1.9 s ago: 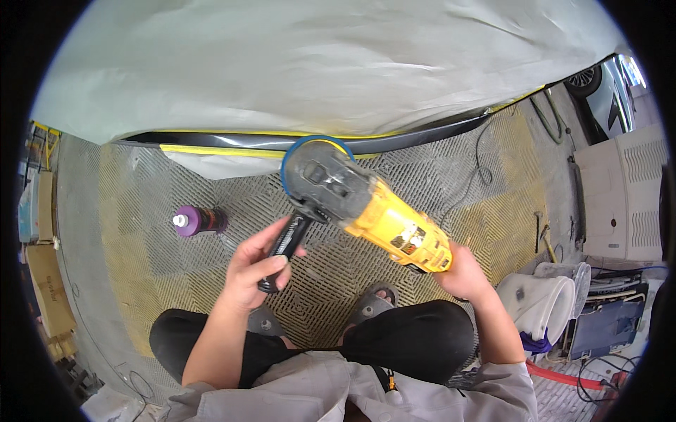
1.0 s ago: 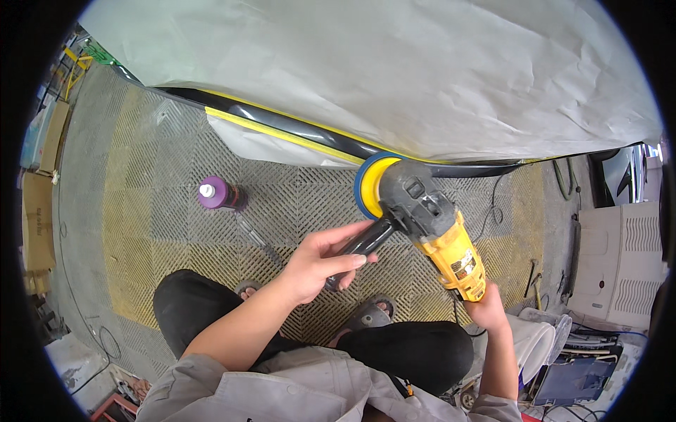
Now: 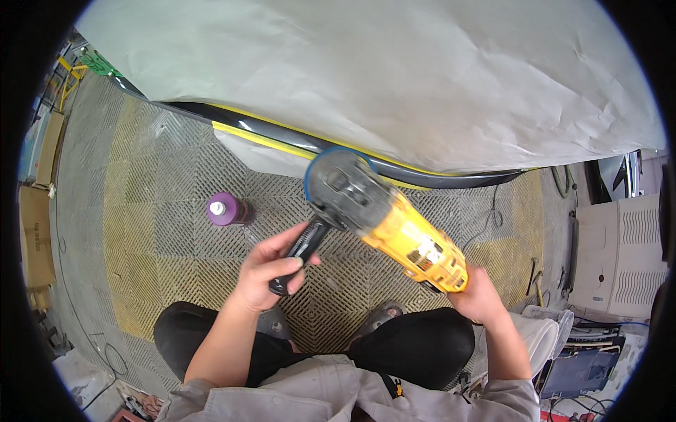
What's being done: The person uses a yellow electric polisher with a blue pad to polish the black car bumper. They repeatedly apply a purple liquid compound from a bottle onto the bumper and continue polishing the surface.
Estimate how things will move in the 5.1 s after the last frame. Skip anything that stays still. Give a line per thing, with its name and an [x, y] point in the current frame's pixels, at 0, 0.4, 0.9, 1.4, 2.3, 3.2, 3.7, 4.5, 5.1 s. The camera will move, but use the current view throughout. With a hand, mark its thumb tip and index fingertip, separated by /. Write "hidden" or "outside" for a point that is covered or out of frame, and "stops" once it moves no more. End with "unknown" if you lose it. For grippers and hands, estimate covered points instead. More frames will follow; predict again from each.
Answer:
yellow electric polisher with blue pad: [382, 218] [440, 241] [425, 241] [421, 243] [500, 238] [475, 245] [459, 247] [406, 239] [324, 200]
left hand: [295, 261]/[307, 223] [375, 278]/[384, 240] [361, 282]/[368, 240] [355, 280]/[362, 240] [479, 257]/[483, 228] [442, 270]/[444, 234] [418, 275]/[420, 238] [339, 274]/[344, 233] [238, 254]/[243, 212]
right hand: [449, 286]/[449, 271] [470, 300]/[469, 286] [458, 298]/[458, 285] [460, 300]/[461, 286] [489, 285]/[490, 270] [473, 289]/[471, 276] [462, 294]/[462, 281] [445, 297]/[445, 282] [406, 268]/[403, 252]

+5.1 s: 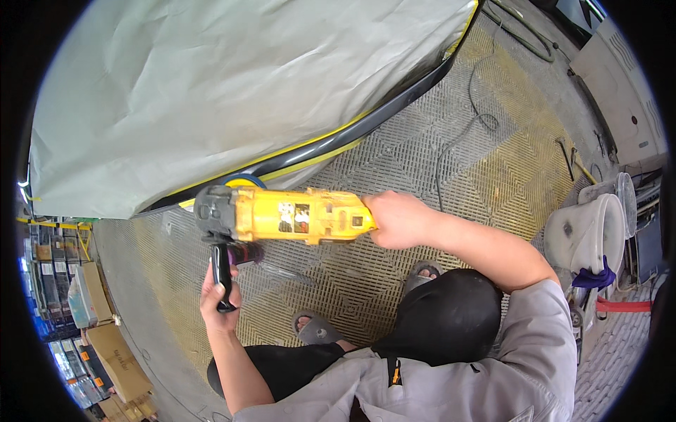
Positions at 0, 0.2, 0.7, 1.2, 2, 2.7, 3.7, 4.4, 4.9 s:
yellow electric polisher with blue pad: [264, 214] [304, 232] [440, 213] [483, 150] [481, 147] [458, 168] [435, 181] [342, 213] [418, 241]
left hand: [224, 287]/[224, 255] [272, 313]/[256, 268] [382, 272]/[379, 220] [437, 183]/[433, 140] [445, 180]/[435, 139] [413, 216]/[402, 171] [384, 239]/[374, 193] [308, 287]/[292, 246] [370, 224]/[384, 231]
right hand: [382, 229]/[373, 215] [416, 239]/[408, 221] [471, 261]/[466, 242] [508, 215]/[499, 194] [504, 203]/[495, 186] [492, 216]/[484, 201] [482, 219]/[477, 207] [442, 233]/[434, 222] [465, 270]/[471, 257]

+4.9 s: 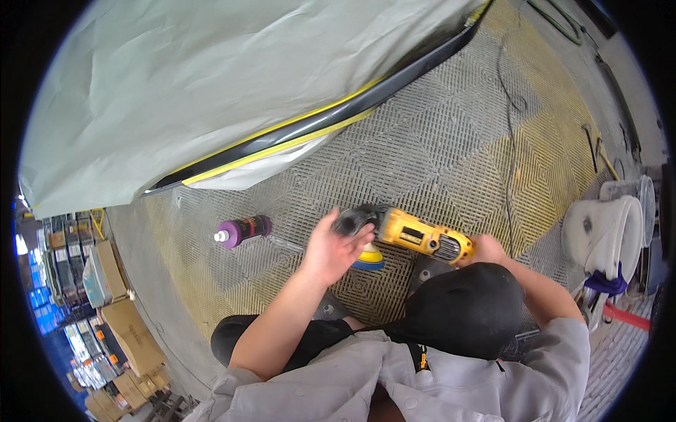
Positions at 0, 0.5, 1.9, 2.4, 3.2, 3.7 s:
yellow electric polisher with blue pad: [401, 230] [456, 206] [473, 202] stops
purple polishing compound bottle: [242, 229] [242, 229] [247, 214] [250, 218] [248, 220] [300, 257]
low black rolling stool: hidden hidden [528, 381] [521, 384] [473, 421] outside
left hand: [338, 213]/[359, 220] [241, 276]/[236, 269] [250, 212]/[235, 199] [257, 221]/[238, 203] [259, 224]/[237, 209] [268, 299]/[250, 227]
right hand: [456, 264]/[467, 250] [498, 230]/[499, 243] [488, 378]/[511, 382] [465, 395]/[499, 390] [473, 415]/[479, 409] [356, 317]/[330, 275]

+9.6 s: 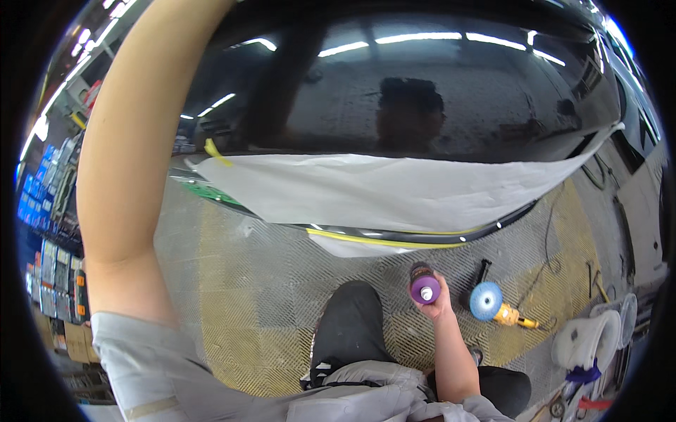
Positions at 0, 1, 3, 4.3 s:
yellow electric polisher with blue pad: [503, 312] [503, 312] [497, 301] [551, 274]
purple polishing compound bottle: [424, 284] [395, 272] stops
right hand: [436, 272]/[421, 274] [447, 308]/[457, 310] [475, 321]/[480, 302] [522, 321]/[518, 310]

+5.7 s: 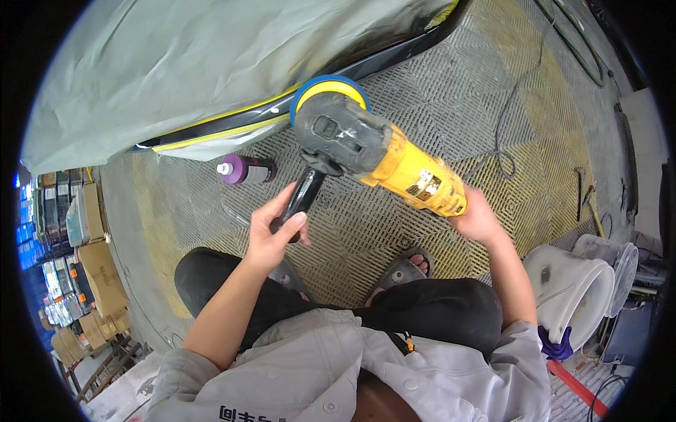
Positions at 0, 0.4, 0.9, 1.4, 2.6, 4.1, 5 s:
yellow electric polisher with blue pad: [382, 158] [468, 121] [379, 145] [408, 138] [453, 130] [404, 149] [267, 163]
left hand: [304, 216]/[301, 181] [391, 158]/[386, 126] [300, 204]/[297, 169] [342, 195]/[339, 162] [377, 166]/[377, 141] [313, 216]/[323, 184] [212, 225]/[225, 213]
right hand: [444, 210]/[439, 188] [493, 192]/[483, 170] [436, 206]/[430, 192] [450, 183]/[447, 162] [484, 199]/[476, 177] [481, 214]/[469, 196] [368, 204]/[368, 187]

